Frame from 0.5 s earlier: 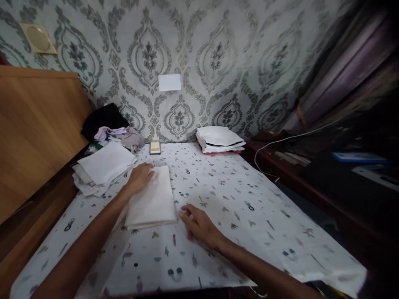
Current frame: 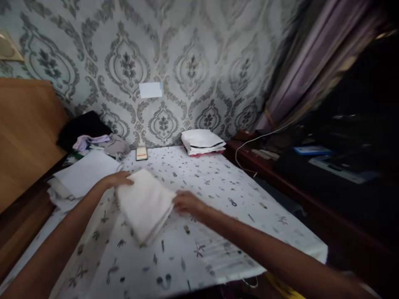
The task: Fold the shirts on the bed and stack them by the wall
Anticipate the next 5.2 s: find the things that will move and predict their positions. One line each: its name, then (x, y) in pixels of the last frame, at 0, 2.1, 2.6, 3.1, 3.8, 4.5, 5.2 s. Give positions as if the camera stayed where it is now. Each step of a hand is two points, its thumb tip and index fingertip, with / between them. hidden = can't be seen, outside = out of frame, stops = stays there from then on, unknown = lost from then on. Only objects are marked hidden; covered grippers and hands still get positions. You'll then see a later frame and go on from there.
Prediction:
folded cream shirt: (145, 203) (205, 135) stops
white T-shirt: (87, 173) (87, 173) (87, 173) (87, 173) (91, 173) (111, 179) (163, 206)
left hand: (134, 184)/(133, 181) (216, 161)/(226, 168) unknown
right hand: (173, 202)/(173, 201) (196, 140)/(196, 136) (183, 165)/(180, 166) (156, 210)/(151, 213) (157, 212)/(154, 218) (158, 213)/(156, 192) (176, 207)/(169, 203)

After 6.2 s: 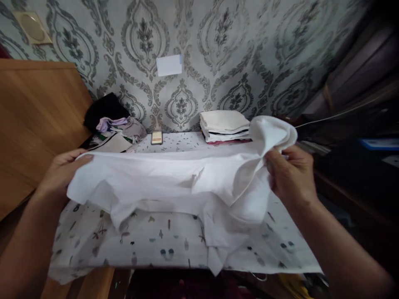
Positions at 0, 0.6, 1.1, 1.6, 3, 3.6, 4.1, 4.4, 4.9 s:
white T-shirt: (181, 183) (169, 178) (171, 178) (170, 188) (170, 192) (169, 185) (162, 181) (164, 181) (159, 178)
right hand: (256, 144)/(262, 152) (226, 177)/(231, 175) (229, 184)/(238, 187) (242, 207)/(245, 211) (192, 147)/(189, 141) (230, 158)/(228, 154) (233, 210)/(239, 218) (236, 212)/(233, 208) (246, 193)/(246, 199)

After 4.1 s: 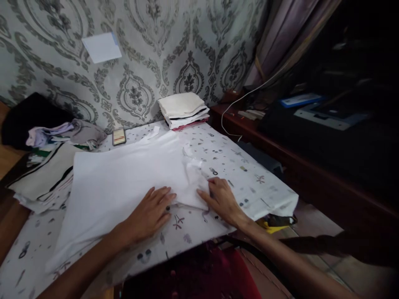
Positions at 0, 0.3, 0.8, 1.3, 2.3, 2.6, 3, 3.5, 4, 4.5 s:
white T-shirt: (128, 184) (126, 185) (126, 182) (128, 178) (133, 184) (136, 178) (132, 189) (128, 196) (128, 185) (125, 184)
left hand: (170, 213)/(175, 197) (183, 196)/(187, 186) (186, 177)/(189, 172) (184, 179)/(192, 169) (183, 139)/(186, 136) (181, 158)/(183, 153) (186, 225)/(185, 223) (173, 233)/(177, 233) (109, 233)/(116, 225) (68, 249)/(84, 242)
right hand: (198, 189)/(204, 194) (196, 192)/(195, 189) (207, 170)/(208, 175) (203, 159)/(202, 158) (203, 159)/(204, 159) (208, 166)/(209, 160) (201, 210)/(202, 189) (201, 217)/(197, 197) (184, 218)/(182, 214) (160, 211)/(156, 216)

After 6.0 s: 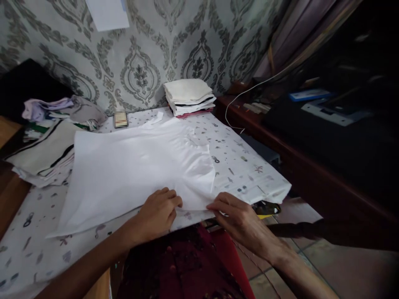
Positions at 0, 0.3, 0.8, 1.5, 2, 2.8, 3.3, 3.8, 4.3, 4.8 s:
white T-shirt: (137, 170) (134, 169) (139, 160) (148, 167) (145, 162) (145, 174) (149, 173) (146, 176) (146, 178) (147, 175)
left hand: (170, 208)/(180, 211) (178, 183)/(184, 184) (172, 186)/(176, 168) (101, 136)/(108, 133) (93, 131)/(99, 133) (88, 162)/(97, 161) (70, 158)/(78, 157) (80, 150)/(83, 149) (161, 150)/(165, 152) (155, 142)/(158, 146)
right hand: (215, 212)/(207, 214) (205, 185)/(198, 183) (194, 161)/(190, 156) (162, 115)/(156, 114) (164, 107)/(163, 105) (188, 120)/(191, 126) (186, 127)/(188, 129) (188, 127)/(188, 128) (181, 132)/(179, 131) (181, 133)/(180, 131)

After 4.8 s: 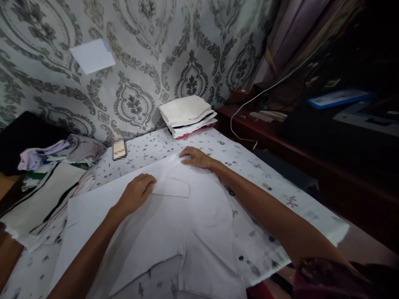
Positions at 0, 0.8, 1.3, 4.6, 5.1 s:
white T-shirt: (147, 224) (149, 217) (152, 222) (130, 206) (130, 206)
left hand: (151, 183)/(156, 185) (165, 174)/(167, 165) (106, 196)/(104, 186) unknown
right hand: (182, 162)/(180, 158) (175, 159)/(172, 151) (170, 169)/(170, 158) (208, 170)/(209, 174) (215, 183)/(216, 185)

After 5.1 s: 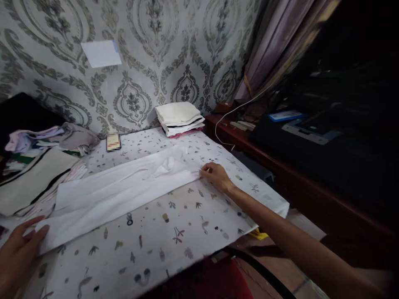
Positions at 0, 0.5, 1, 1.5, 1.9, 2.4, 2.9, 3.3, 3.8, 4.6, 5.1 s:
white T-shirt: (125, 189) (127, 188) (121, 189) (123, 189) (126, 185) (125, 186) (128, 188) (130, 186) (129, 189) (142, 182) (144, 181)
right hand: (201, 171)/(201, 174) (202, 174)/(201, 173) (189, 180)/(186, 178) (192, 176)/(190, 179) (194, 174)/(192, 176) (194, 174)/(191, 177) (218, 158)/(213, 158) (206, 175)/(206, 177) (205, 173)/(206, 176) (163, 181)/(161, 181) (123, 186)/(120, 178)

